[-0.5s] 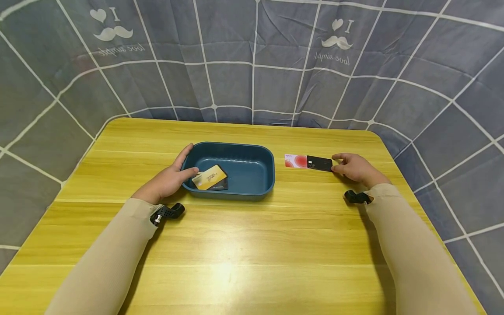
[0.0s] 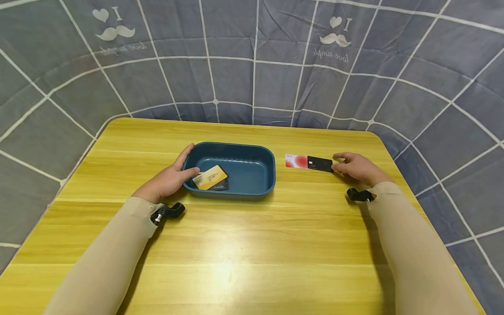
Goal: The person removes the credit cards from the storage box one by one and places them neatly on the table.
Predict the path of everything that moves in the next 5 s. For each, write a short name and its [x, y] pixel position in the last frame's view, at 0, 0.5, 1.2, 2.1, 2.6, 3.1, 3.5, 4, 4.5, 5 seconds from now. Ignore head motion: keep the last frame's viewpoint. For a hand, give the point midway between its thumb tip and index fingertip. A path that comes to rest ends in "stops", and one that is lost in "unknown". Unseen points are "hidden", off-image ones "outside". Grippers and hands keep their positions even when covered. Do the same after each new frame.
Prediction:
gold credit card: [210, 178] [210, 178] [210, 178] [210, 177] [211, 174] [214, 170] [217, 160] [291, 127] [361, 153] [360, 160]
right hand: [331, 162] [327, 153] [221, 149] [220, 173] [223, 169] [225, 164] [229, 151] [303, 122] [369, 146] [370, 158]

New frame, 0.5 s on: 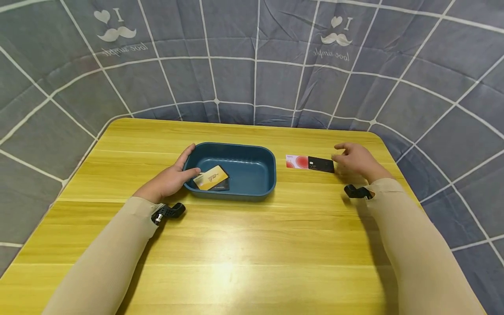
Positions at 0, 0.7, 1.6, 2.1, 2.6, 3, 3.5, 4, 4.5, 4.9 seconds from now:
gold credit card: [210, 178] [210, 178] [211, 177] [212, 174] [215, 170] [219, 160] [292, 127] [363, 153] [362, 160] [360, 164]
right hand: [328, 152] [222, 149] [221, 173] [224, 169] [226, 164] [230, 151] [304, 121] [371, 145] [371, 158] [368, 162]

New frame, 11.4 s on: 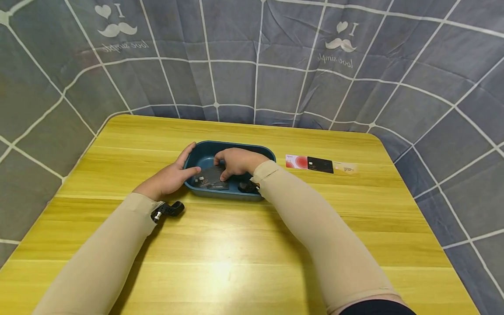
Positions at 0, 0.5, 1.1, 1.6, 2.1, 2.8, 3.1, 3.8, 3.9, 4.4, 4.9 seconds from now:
black credit card: [210, 176] [209, 173] [244, 141] [309, 154] [297, 183] [298, 184] [297, 180] stops
right hand: [214, 173] [210, 166] [252, 136] [316, 151] [305, 179] [305, 187] [304, 183] [305, 179] [306, 179] [317, 171] [320, 172]

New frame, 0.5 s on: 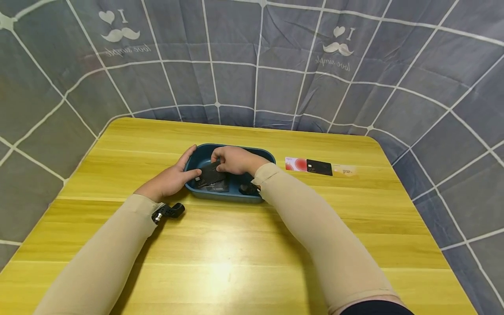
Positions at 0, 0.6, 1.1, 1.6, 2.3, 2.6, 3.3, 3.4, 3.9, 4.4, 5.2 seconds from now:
black credit card: [210, 174] [246, 143] [309, 155] [297, 183] [298, 184] [297, 180] stops
right hand: [212, 167] [253, 137] [316, 152] [305, 179] [305, 187] [304, 183] [305, 180] [306, 179] [316, 172] stops

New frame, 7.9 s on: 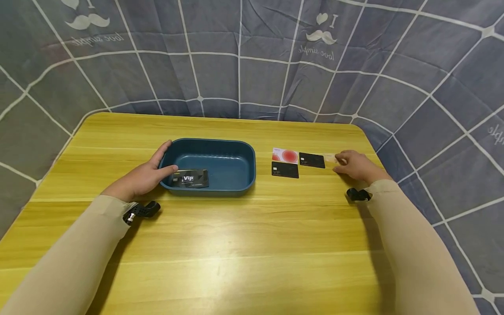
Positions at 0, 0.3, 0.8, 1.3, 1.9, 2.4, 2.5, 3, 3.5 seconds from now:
right hand: [333, 162] [332, 164] [329, 162] [326, 161] [317, 164] [288, 149] [265, 146] [199, 165] [197, 175]

